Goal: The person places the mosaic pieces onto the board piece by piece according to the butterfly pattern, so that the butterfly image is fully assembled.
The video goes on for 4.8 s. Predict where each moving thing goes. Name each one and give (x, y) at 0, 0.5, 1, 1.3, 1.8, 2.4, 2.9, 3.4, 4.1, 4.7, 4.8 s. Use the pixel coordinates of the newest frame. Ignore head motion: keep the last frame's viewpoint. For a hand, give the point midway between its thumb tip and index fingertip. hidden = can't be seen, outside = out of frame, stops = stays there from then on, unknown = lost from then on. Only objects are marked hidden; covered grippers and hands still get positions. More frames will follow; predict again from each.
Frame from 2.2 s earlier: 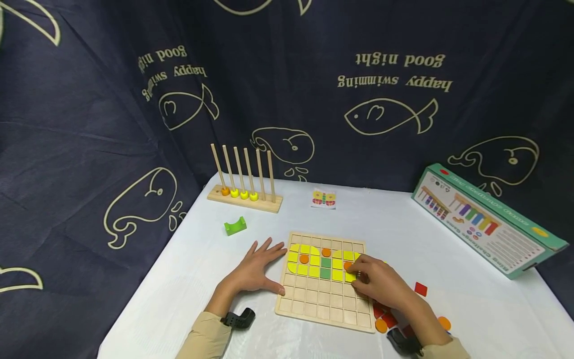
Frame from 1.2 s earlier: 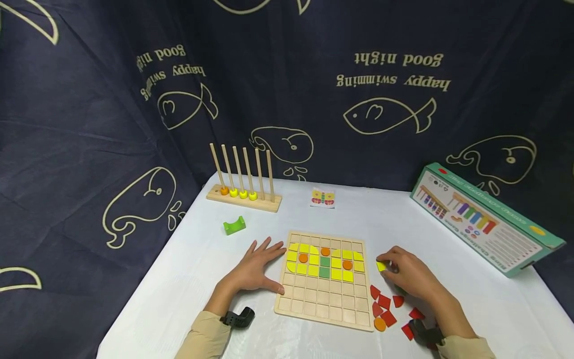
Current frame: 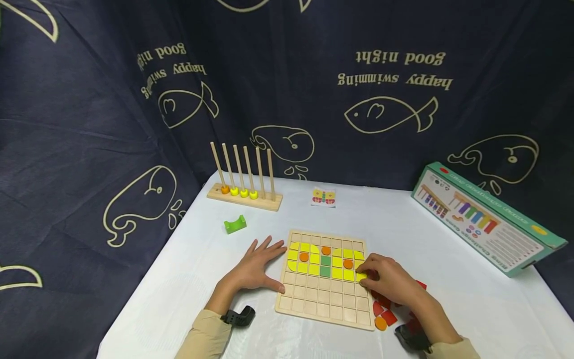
red quarter-circle tile: (376, 291) (376, 291) (376, 291) (376, 291) (378, 289) (381, 289) (385, 292) (356, 281) (305, 274) (293, 278) (292, 278)
right hand: (358, 280) (361, 278) (393, 280) (397, 290) (377, 294) (379, 295) (382, 297) (356, 285) (304, 279) (291, 282) (291, 282)

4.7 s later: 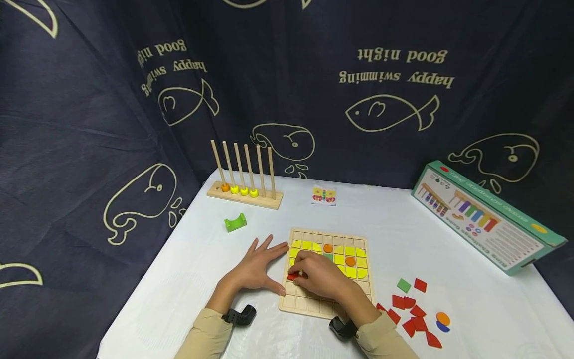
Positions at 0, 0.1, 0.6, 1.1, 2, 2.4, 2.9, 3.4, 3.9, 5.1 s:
red square tile: (398, 301) (398, 301) (398, 301) (398, 301) (397, 301) (398, 299) (373, 288) (342, 281) (323, 278) (303, 277)
right hand: (292, 280) (291, 280) (300, 280) (348, 276) (395, 299) (394, 306) (371, 291) (339, 285) (320, 281) (314, 282)

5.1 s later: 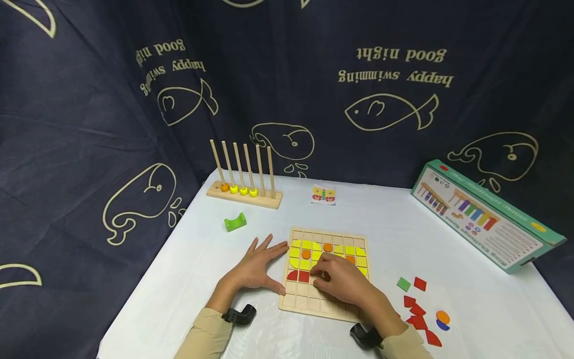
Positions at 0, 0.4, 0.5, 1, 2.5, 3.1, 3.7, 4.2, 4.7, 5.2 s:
red square tile: (420, 284) (420, 284) (420, 284) (420, 284) (377, 277) (331, 274) (315, 277) stops
right hand: (313, 281) (344, 281) (357, 281) (398, 284) (375, 279) (330, 277) (316, 282) (340, 282) (384, 282) (401, 286)

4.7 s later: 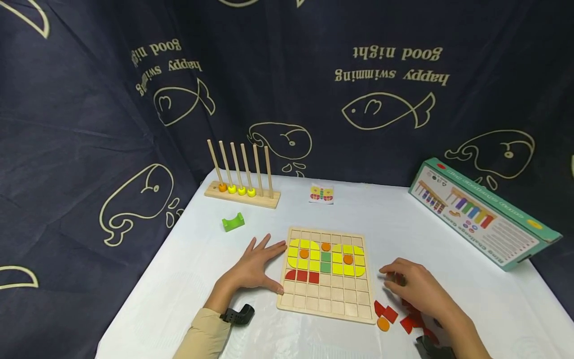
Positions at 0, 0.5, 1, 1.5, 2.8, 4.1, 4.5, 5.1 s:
green square tile: (399, 280) (400, 280) (380, 279) (367, 277) (324, 280) stops
right hand: (382, 281) (399, 285) (379, 281) (364, 279) (322, 284) (381, 280) (400, 289) (390, 315)

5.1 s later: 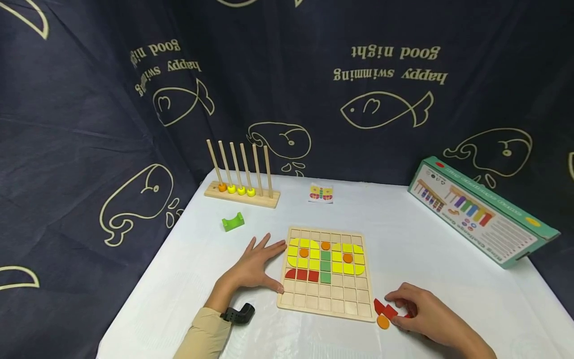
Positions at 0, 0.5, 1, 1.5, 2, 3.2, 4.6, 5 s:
red square tile: (390, 312) (389, 306) (386, 289) (371, 286) (350, 284) (337, 279) stops
red quarter-circle tile: (378, 306) (378, 302) (381, 295) stops
right hand: (390, 313) (390, 311) (387, 294) (372, 289) (350, 288) (359, 281) (420, 316) (414, 322)

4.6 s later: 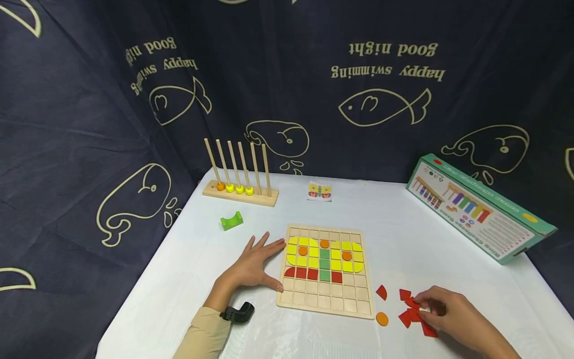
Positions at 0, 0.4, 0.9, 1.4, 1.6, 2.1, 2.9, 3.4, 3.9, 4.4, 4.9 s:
red square tile: (414, 314) (414, 315) (409, 304) (384, 287) (371, 284) (351, 280) stops
red quarter-circle tile: (382, 292) (382, 292) (382, 292) hidden hidden hidden hidden (382, 287) (362, 279) stops
right hand: (419, 313) (413, 319) (408, 311) (382, 293) (370, 289) (351, 283) (364, 283) (378, 290) (362, 282) (367, 283) (414, 281)

